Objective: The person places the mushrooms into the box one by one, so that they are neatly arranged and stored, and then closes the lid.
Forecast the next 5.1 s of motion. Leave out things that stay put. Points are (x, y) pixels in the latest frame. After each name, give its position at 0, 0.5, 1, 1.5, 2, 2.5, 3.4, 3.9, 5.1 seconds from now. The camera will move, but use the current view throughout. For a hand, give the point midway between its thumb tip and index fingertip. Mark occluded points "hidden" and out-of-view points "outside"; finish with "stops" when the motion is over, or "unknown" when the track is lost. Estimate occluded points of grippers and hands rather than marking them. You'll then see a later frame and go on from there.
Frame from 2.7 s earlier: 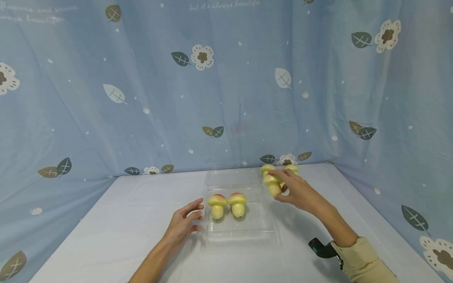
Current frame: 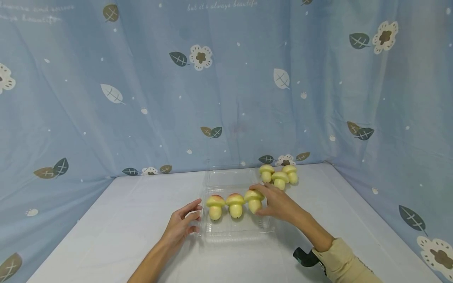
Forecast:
right hand: (252, 203) (251, 206) (250, 205) (250, 207) (251, 207) (250, 205) (268, 181) (272, 182) (276, 178)

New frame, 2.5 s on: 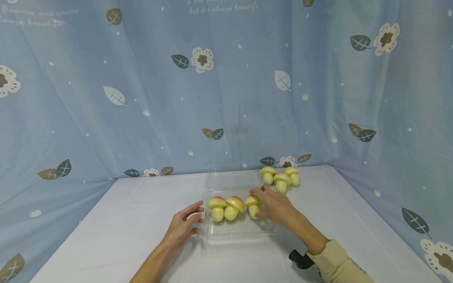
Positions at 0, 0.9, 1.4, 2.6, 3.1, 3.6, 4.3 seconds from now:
right hand: (252, 207) (269, 182) (274, 183) (277, 180) (278, 183) stops

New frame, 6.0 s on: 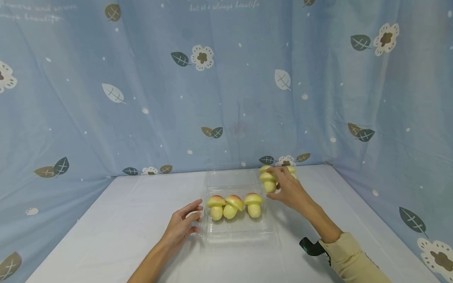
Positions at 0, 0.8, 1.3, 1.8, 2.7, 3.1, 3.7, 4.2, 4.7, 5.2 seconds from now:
yellow toy mushroom with reddish cap: (268, 182) (258, 187) (247, 195) (233, 205) (216, 214) (215, 215) (216, 220) (215, 223) stops
right hand: (266, 184) (256, 190) (244, 198) (230, 209) (212, 217) (212, 217) (212, 217) (213, 221) (216, 223) (223, 216)

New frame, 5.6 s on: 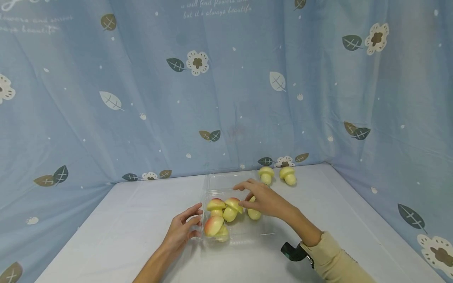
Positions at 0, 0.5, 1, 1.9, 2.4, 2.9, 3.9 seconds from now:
right hand: (235, 200) (255, 190) (268, 190) (286, 177) (287, 175) (284, 175) (288, 176)

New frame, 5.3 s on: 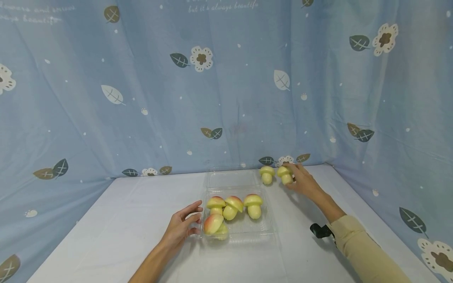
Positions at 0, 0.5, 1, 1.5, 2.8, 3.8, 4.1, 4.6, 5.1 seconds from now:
yellow toy mushroom with reddish cap: (285, 175) (282, 176) (278, 178) (276, 181) (263, 192) (247, 209) (243, 212) (240, 215) (235, 216)
right hand: (286, 176) (282, 178) (278, 179) (275, 183) (262, 195) (245, 212) (242, 214) (238, 217) (234, 218)

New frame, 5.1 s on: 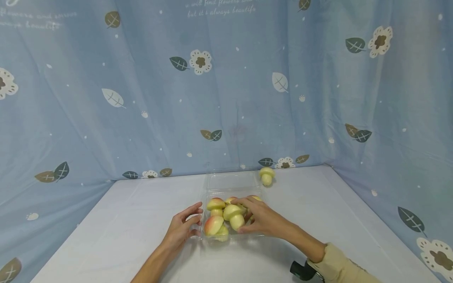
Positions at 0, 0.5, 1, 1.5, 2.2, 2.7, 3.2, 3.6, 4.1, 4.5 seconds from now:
right hand: (233, 218) (232, 219) (233, 222) (234, 224) (237, 222) (243, 213) (254, 199) (262, 192) (270, 186) (271, 184)

